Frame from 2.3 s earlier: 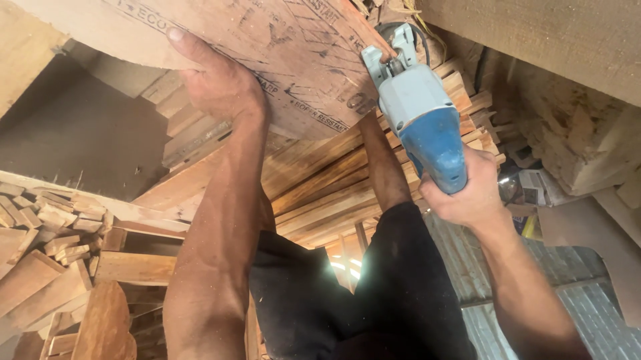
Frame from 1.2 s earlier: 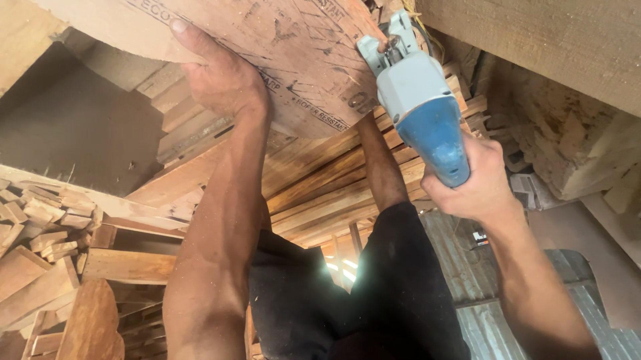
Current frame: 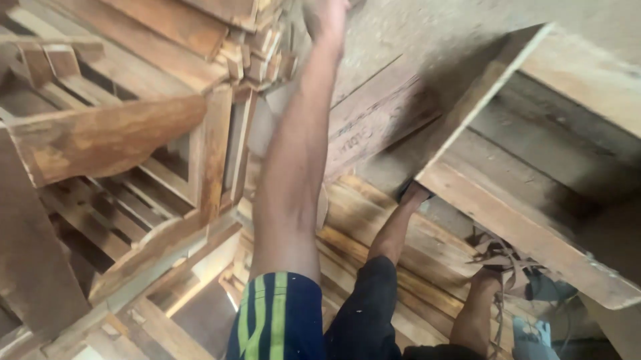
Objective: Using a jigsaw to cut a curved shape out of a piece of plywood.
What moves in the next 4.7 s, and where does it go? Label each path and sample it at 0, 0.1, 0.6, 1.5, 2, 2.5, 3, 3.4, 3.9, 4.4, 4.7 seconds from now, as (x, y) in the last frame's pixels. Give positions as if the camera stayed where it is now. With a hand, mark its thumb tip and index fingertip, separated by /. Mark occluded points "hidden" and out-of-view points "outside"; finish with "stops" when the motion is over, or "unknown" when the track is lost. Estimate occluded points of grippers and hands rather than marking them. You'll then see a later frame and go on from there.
blue and grey jigsaw: hidden hidden hidden (524, 359) (529, 337) (552, 314) (548, 308) (557, 288) (559, 289) (581, 289) (595, 288)
plywood board printed GLOBAL PLY: (373, 118) (373, 118) (361, 127) outside outside outside outside outside outside outside outside
left hand: (346, 9)/(351, 15) (361, 85)/(362, 97) (309, 175)/(303, 177) (477, 15)/(463, 7) (629, 102)/(626, 64) (628, 93)/(578, 80) (617, 127)/(578, 130) (631, 135)/(574, 137) (634, 140)/(573, 140) (628, 134)/(579, 145) (617, 133)/(571, 143)

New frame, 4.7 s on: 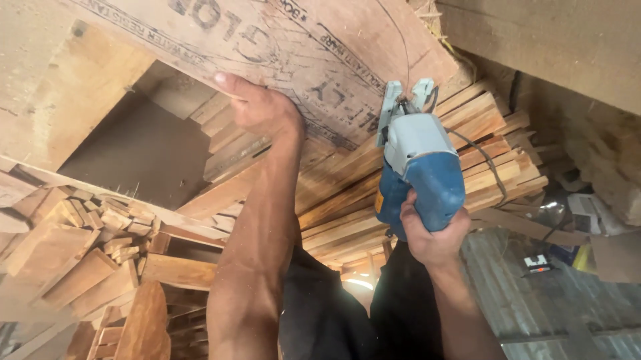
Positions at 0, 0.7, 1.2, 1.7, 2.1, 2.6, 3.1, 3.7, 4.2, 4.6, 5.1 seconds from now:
blue and grey jigsaw: (419, 162) (428, 134) (427, 105) (421, 82) (421, 75) (415, 57) (409, 46) (388, 29) (356, 19) (400, 139) (401, 151)
plywood board printed GLOBAL PLY: (265, 42) (247, 30) (241, 20) (238, 21) (237, 20) (233, 22) (233, 19) (232, 18) (232, 5) (321, 23) (340, 45)
left hand: (219, 76)/(256, 78) (226, 78)/(261, 87) (229, 77)/(264, 86) (231, 80)/(266, 87) (235, 80)/(264, 86) (237, 83)/(269, 89) (240, 83)/(271, 88) (241, 82)/(271, 85) (241, 77)/(271, 82) (264, 70)/(269, 90) (284, 59)/(272, 81)
right hand: (408, 205)/(413, 193) (425, 178)/(427, 167) (432, 162)/(434, 153) (432, 145)/(434, 133) (439, 144)/(440, 125) (446, 136)/(451, 109) (446, 131)/(452, 92) (439, 113)/(439, 74) (410, 104)/(411, 59) (404, 193)/(407, 175) (397, 194)/(399, 186)

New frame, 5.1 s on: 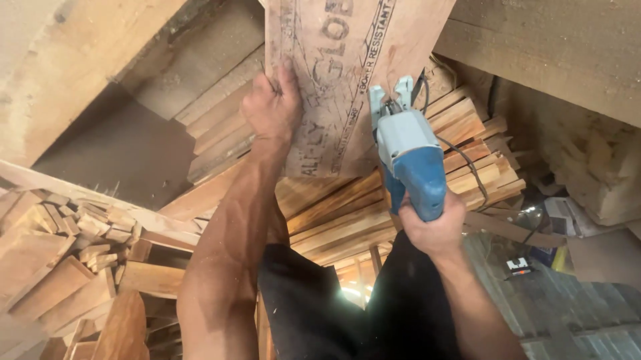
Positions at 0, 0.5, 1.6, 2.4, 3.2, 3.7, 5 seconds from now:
blue and grey jigsaw: (410, 155) (408, 131) (386, 113) (410, 80) (442, 27) outside outside
plywood board printed GLOBAL PLY: (346, 50) (341, 40) (332, 15) (329, 8) (329, 3) outside outside
left hand: (289, 63)/(275, 87) (287, 61)/(276, 85) (281, 59)/(273, 81) (284, 61)/(274, 78) (284, 61)/(277, 81) (287, 62)/(283, 82) (300, 64)/(299, 85)
right hand: (407, 199)/(409, 191) (414, 182)/(420, 168) (371, 152)/(381, 141) (395, 124)/(405, 106) (431, 79)/(434, 60) (455, 52)/(457, 32) outside

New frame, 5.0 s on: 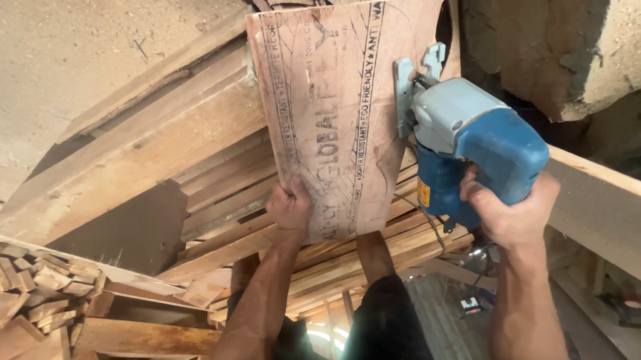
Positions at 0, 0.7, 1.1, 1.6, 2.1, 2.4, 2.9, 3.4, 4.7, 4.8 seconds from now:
blue and grey jigsaw: (469, 138) (475, 111) (481, 99) (490, 75) (498, 44) (493, 36) (487, 29) (469, 4) (410, 265) (408, 264)
plywood board printed GLOBAL PLY: (339, 125) (348, 119) (355, 126) (361, 126) (359, 125) (358, 124) (354, 124) (352, 122) (270, 158) (265, 151)
left hand: (298, 176)/(294, 188) (307, 175)/(302, 190) (312, 175)/(306, 190) (317, 177)/(310, 190) (319, 177)/(310, 189) (316, 178)/(310, 190) (315, 178)/(307, 190) (315, 175)/(308, 188) (217, 191)/(202, 180) (213, 181)/(203, 170)
right hand: (473, 183)/(476, 159) (484, 161)/(484, 144) (493, 145)/(499, 130) (510, 123)/(515, 106) (542, 108)/(548, 88) (549, 100)/(558, 79) (545, 93)/(554, 49) (544, 75)/(536, 22) (400, 287)/(404, 278) (400, 289)/(404, 279)

